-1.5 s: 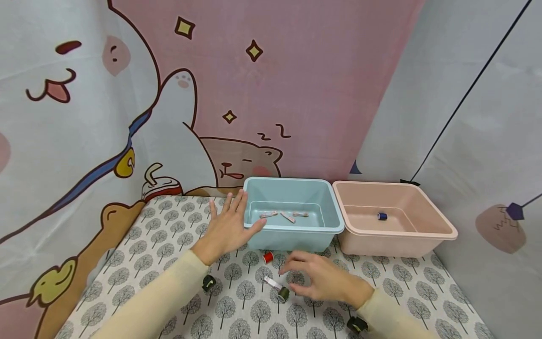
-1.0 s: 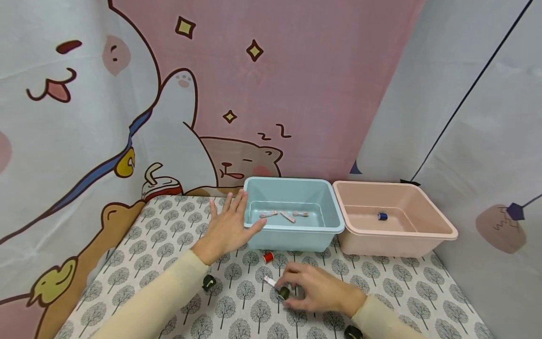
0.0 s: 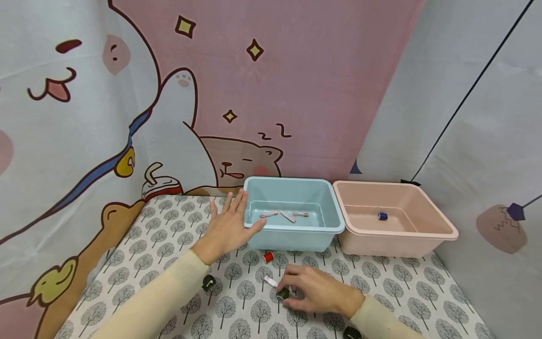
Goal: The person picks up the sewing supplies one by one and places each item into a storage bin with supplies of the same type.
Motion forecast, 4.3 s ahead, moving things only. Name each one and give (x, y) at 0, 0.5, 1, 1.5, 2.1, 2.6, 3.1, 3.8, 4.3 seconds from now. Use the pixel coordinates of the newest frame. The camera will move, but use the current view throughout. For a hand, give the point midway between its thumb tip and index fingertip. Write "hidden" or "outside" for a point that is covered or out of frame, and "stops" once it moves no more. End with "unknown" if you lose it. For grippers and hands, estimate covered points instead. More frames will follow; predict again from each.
dark green thread spool: (283, 294) (283, 294) (283, 289) (291, 270) (306, 241) (320, 219) (334, 201) (352, 181) (358, 178)
right hand: (286, 300) (285, 301) (286, 296) (294, 276) (309, 246) (325, 224) (338, 204) (355, 183) (362, 180)

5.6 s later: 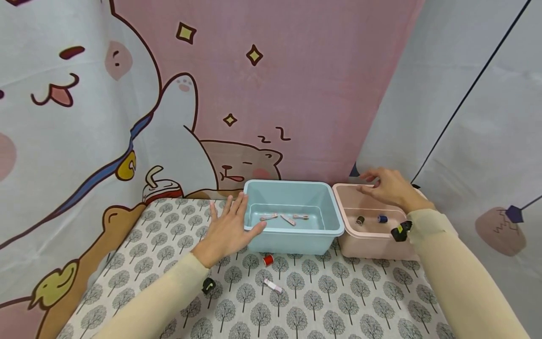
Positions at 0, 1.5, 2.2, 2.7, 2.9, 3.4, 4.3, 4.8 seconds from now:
right hand: (364, 185) (352, 200) (338, 217) (325, 231) (319, 237) (303, 255) (278, 288) (274, 287)

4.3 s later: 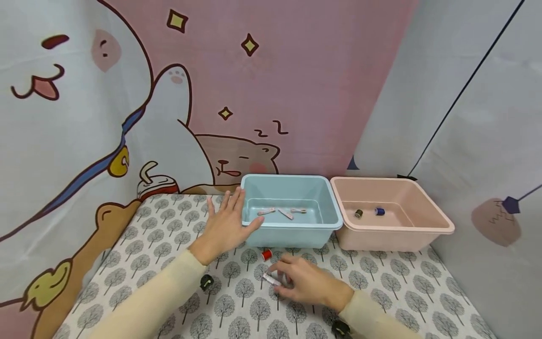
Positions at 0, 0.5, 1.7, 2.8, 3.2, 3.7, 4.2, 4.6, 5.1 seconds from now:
small white and pink sewing tool: (272, 280) (270, 279) (275, 268) (290, 214) (289, 191) (287, 180) (284, 209) stops
right hand: (276, 284) (273, 283) (279, 272) (297, 217) (295, 193) (292, 182) (297, 176) (295, 182) (288, 205)

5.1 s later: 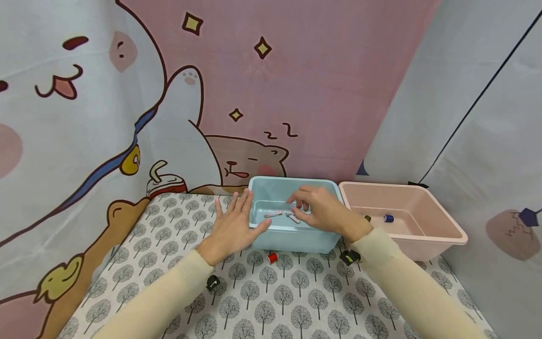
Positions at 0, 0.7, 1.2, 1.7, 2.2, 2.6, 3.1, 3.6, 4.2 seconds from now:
red thread spool: (273, 257) (273, 257) (273, 257) (279, 265) (284, 261) (290, 256) (316, 225) (347, 195) (365, 188)
right hand: (296, 208) (285, 249) (275, 267) (280, 270) (283, 264) (291, 259) (317, 228) (349, 197) (369, 191)

